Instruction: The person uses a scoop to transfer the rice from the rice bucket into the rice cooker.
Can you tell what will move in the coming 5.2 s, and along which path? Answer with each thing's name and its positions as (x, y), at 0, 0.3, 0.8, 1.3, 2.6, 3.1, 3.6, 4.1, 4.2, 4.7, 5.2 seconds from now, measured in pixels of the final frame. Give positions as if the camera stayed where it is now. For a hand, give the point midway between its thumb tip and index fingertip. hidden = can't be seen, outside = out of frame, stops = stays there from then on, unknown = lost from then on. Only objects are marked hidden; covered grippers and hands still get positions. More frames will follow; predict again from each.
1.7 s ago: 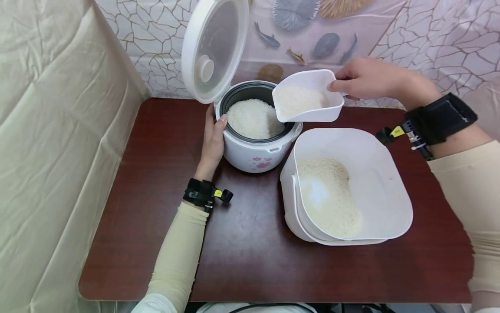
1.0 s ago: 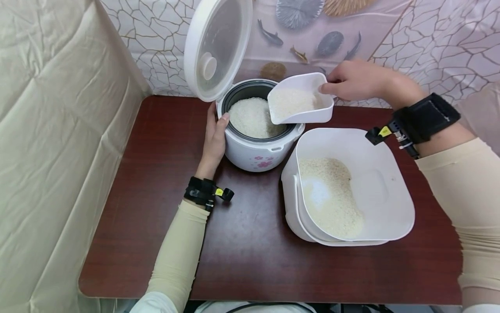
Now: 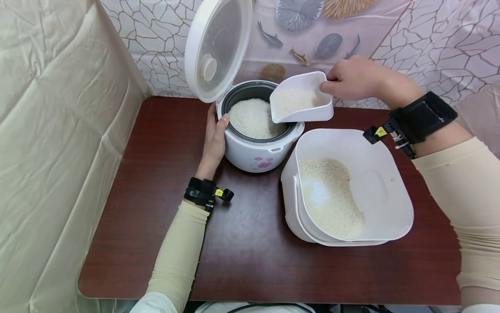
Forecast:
white plastic rice scoop: (305, 97) (305, 97) (304, 97) (305, 98) (305, 96) (307, 93) (303, 89) (296, 87) (295, 85) (306, 89) (323, 100)
right hand: (331, 91) (332, 89) (332, 89) (331, 88) (332, 83) (330, 78) (321, 73) (320, 72) (321, 71) (339, 81) (362, 100)

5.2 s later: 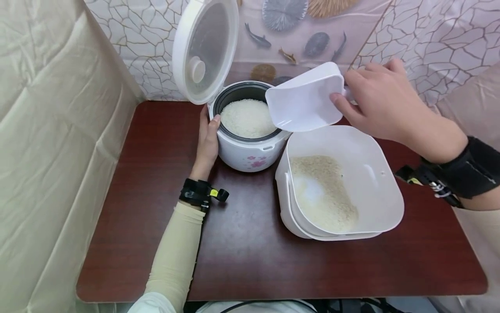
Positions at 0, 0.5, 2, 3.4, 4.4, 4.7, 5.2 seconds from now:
white plastic rice scoop: (309, 98) (328, 116) (335, 162) (315, 187) (318, 166) stops
right hand: (346, 96) (368, 119) (357, 157) (325, 177) (342, 157) stops

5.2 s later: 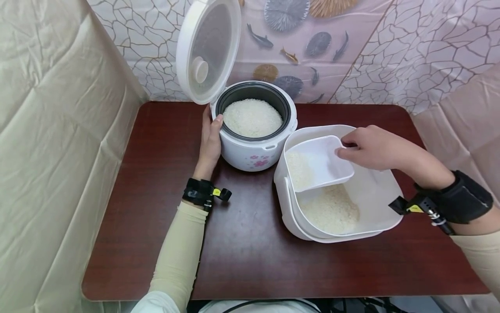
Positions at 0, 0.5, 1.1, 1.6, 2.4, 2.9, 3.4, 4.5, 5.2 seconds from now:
white plastic rice scoop: (322, 163) (330, 157) (330, 152) (325, 117) (285, 92) (267, 99) (263, 100) (286, 95) (288, 85)
right hand: (347, 154) (353, 150) (355, 145) (356, 113) (311, 87) (294, 88) (288, 85) (305, 81) (309, 74)

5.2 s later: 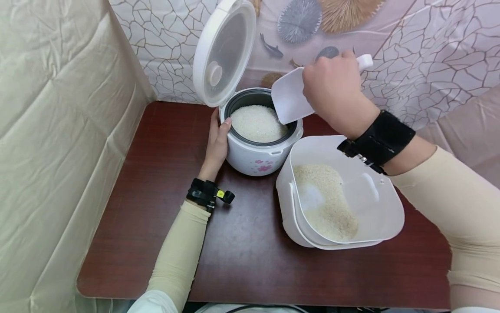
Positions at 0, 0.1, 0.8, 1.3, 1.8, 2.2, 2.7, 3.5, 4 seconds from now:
white plastic rice scoop: (298, 94) (295, 94) (306, 106) (334, 123) (347, 145) (341, 164) (330, 180) (325, 206) (324, 206)
right hand: (319, 85) (318, 86) (340, 101) (373, 120) (386, 142) (374, 161) (360, 172) (337, 197) (335, 192)

